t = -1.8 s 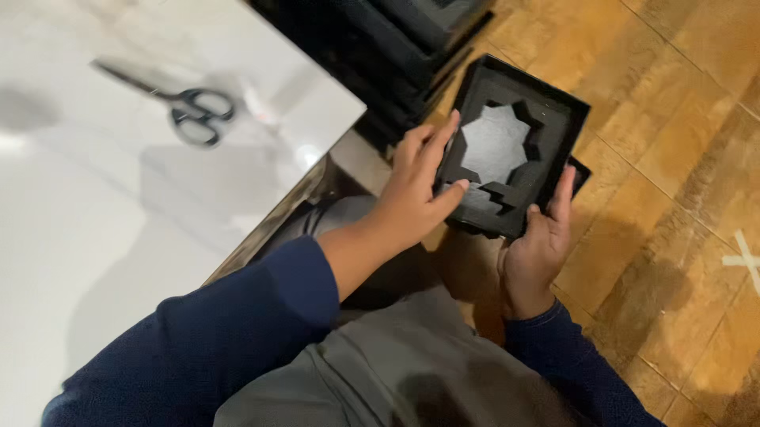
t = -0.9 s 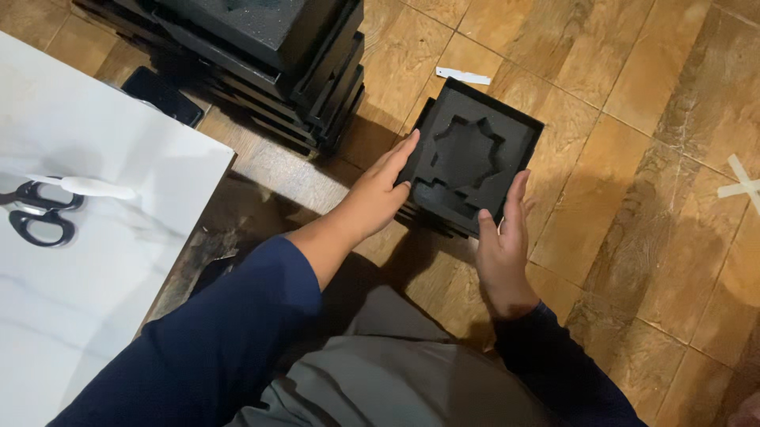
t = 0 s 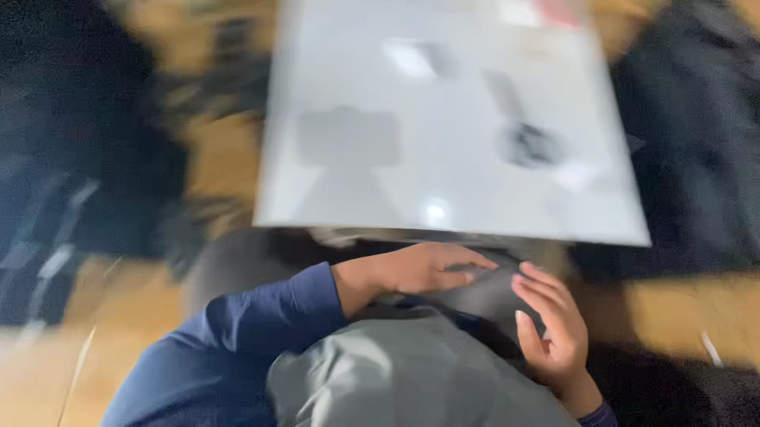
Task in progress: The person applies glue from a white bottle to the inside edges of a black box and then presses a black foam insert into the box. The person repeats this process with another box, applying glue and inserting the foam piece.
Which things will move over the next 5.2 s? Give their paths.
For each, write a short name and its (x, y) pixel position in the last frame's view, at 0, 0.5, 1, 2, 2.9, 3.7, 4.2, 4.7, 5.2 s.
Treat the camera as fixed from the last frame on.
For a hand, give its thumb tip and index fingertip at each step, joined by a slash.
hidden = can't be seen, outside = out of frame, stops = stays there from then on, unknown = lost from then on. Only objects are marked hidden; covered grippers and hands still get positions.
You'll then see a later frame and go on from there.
open black box: hidden hidden (123, 227) (72, 268) (263, 156) (397, 172) stops
left hand: (472, 277)/(496, 267) (176, 298)/(178, 282) (131, 264)/(125, 270) (123, 300)/(79, 322) (227, 207)/(205, 166) (365, 200)/(353, 165) (366, 194)/(353, 150) stops
right hand: (525, 310)/(516, 287) (160, 302)/(149, 302) (162, 210)/(164, 190) (105, 256)/(102, 209) (319, 151)/(326, 123) (432, 194)/(448, 156) (566, 225)/(601, 219) (586, 212)/(599, 207) (596, 206)/(612, 207)

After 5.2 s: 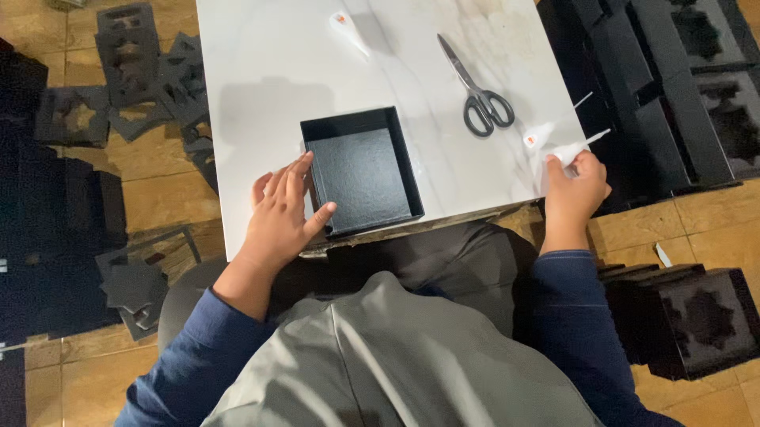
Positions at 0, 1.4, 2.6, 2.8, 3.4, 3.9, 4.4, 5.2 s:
white glue bottle with thin tip: (537, 136) (429, 134) (357, 122) (352, 122) (351, 125) (357, 141) (364, 180) (364, 126)
left hand: (338, 207)/(310, 160) (324, 198)/(308, 158) (319, 193)/(301, 154) (320, 195)/(302, 154) (319, 193)/(302, 154) (316, 191)/(302, 154) stops
right hand: (554, 161)/(569, 159) (427, 146)/(435, 134) (356, 124)/(359, 122) (350, 123)/(355, 122) (348, 126)/(353, 124) (354, 138)/(360, 136) (364, 178)/(365, 176) (364, 128)/(367, 127)

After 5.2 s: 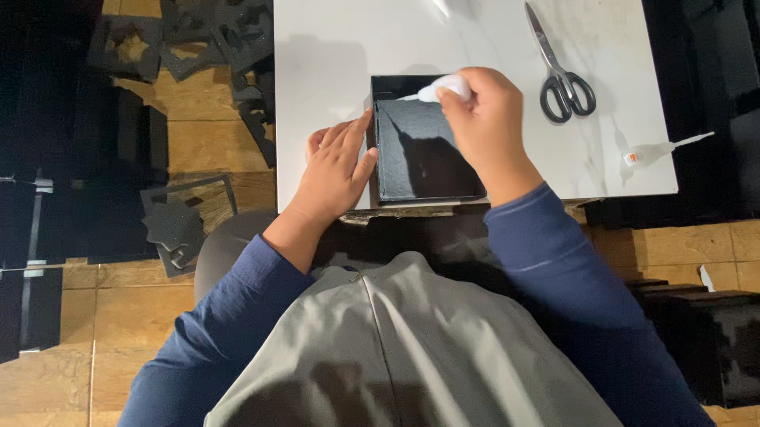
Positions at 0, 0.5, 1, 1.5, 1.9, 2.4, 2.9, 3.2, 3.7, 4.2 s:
white glue bottle with thin tip: (445, 89) (433, 84) (488, 83) (498, 81) (490, 81) (498, 112) (508, 173) (503, 134) (527, 123) (552, 145)
left hand: (373, 153)/(369, 113) (373, 150)/(370, 113) (374, 152)/(369, 113) (374, 152)/(369, 113) (373, 152)/(368, 113) (373, 153)/(369, 113) (375, 154)/(369, 115) (375, 152)/(369, 113) (375, 146)/(363, 109) (372, 102)/(361, 101)
right hand: (445, 92)/(448, 91) (433, 84)/(438, 88) (487, 84)/(504, 99) (494, 82)/(507, 84) (489, 83)/(506, 90) (496, 115)/(515, 122) (506, 170)/(517, 177) (501, 132)/(508, 135) (523, 120)/(534, 124) (566, 142)/(569, 155)

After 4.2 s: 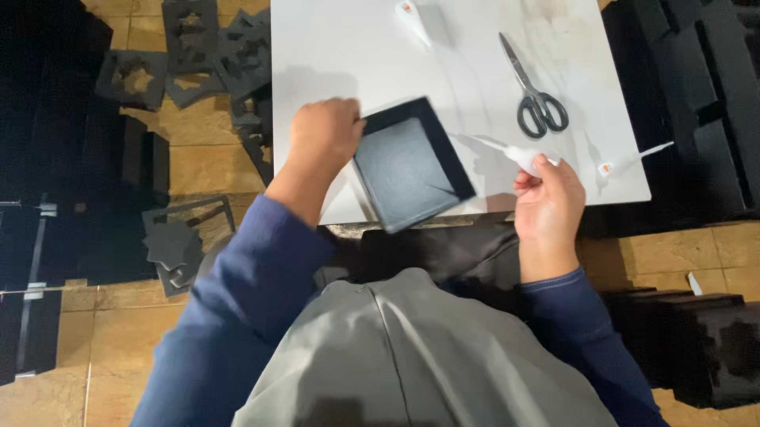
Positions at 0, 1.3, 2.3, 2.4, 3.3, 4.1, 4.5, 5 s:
open black box: (408, 164) (419, 171) (426, 171) stops
white glue bottle with thin tip: (527, 159) (470, 113) (506, 139) (510, 140) (465, 107) (580, 144) (554, 139) (554, 139)
left hand: (361, 124)/(352, 124) (386, 202)/(366, 159) (382, 191)/(366, 159) (383, 192)/(366, 159) (378, 188)/(367, 159) stops
right hand: (539, 156)/(543, 167) (468, 111)/(474, 109) (505, 138)/(514, 139) (508, 139)/(517, 141) (462, 107)/(476, 113) (573, 149)/(588, 146) (540, 151)/(557, 151) (553, 155)/(572, 158)

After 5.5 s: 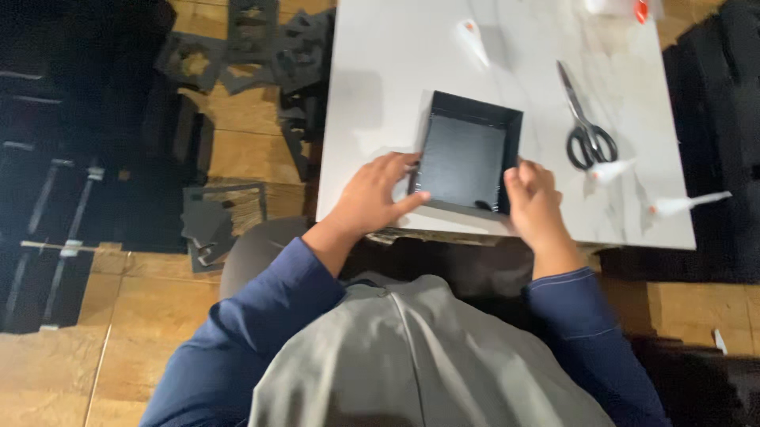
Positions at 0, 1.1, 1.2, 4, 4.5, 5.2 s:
dark foam insert with star cutout: hidden hidden hidden (187, 132) (445, 191) (478, 185)
left hand: (429, 197)/(418, 154) (327, 156)/(332, 163) (338, 182)/(339, 178) (323, 184)/(295, 176) (271, 169)/(277, 183) (402, 204)/(404, 170)
right hand: (512, 167)/(516, 166) (274, 130)/(283, 127) (273, 111)/(284, 115) (219, 138)/(211, 127) (467, 204)/(481, 184) (523, 203)/(530, 195)

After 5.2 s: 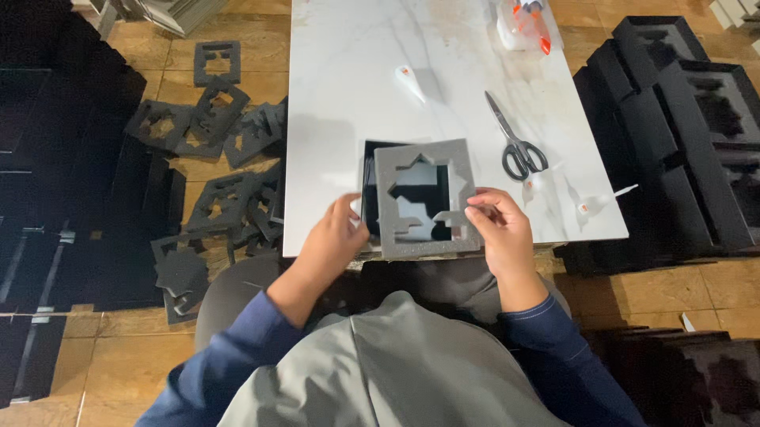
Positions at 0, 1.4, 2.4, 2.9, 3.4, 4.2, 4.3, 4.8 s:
dark foam insert with star cutout: (425, 199) (406, 197) stops
left hand: (360, 225)/(358, 194) (373, 213)/(367, 187) (380, 247)/(372, 237) (404, 215)/(385, 172) (409, 207)/(392, 165) (404, 204)/(389, 166) stops
right hand: (466, 209)/(471, 202) (436, 215)/(441, 196) (438, 252)/(445, 243) (413, 203)/(426, 168) (406, 202)/(419, 167) stops

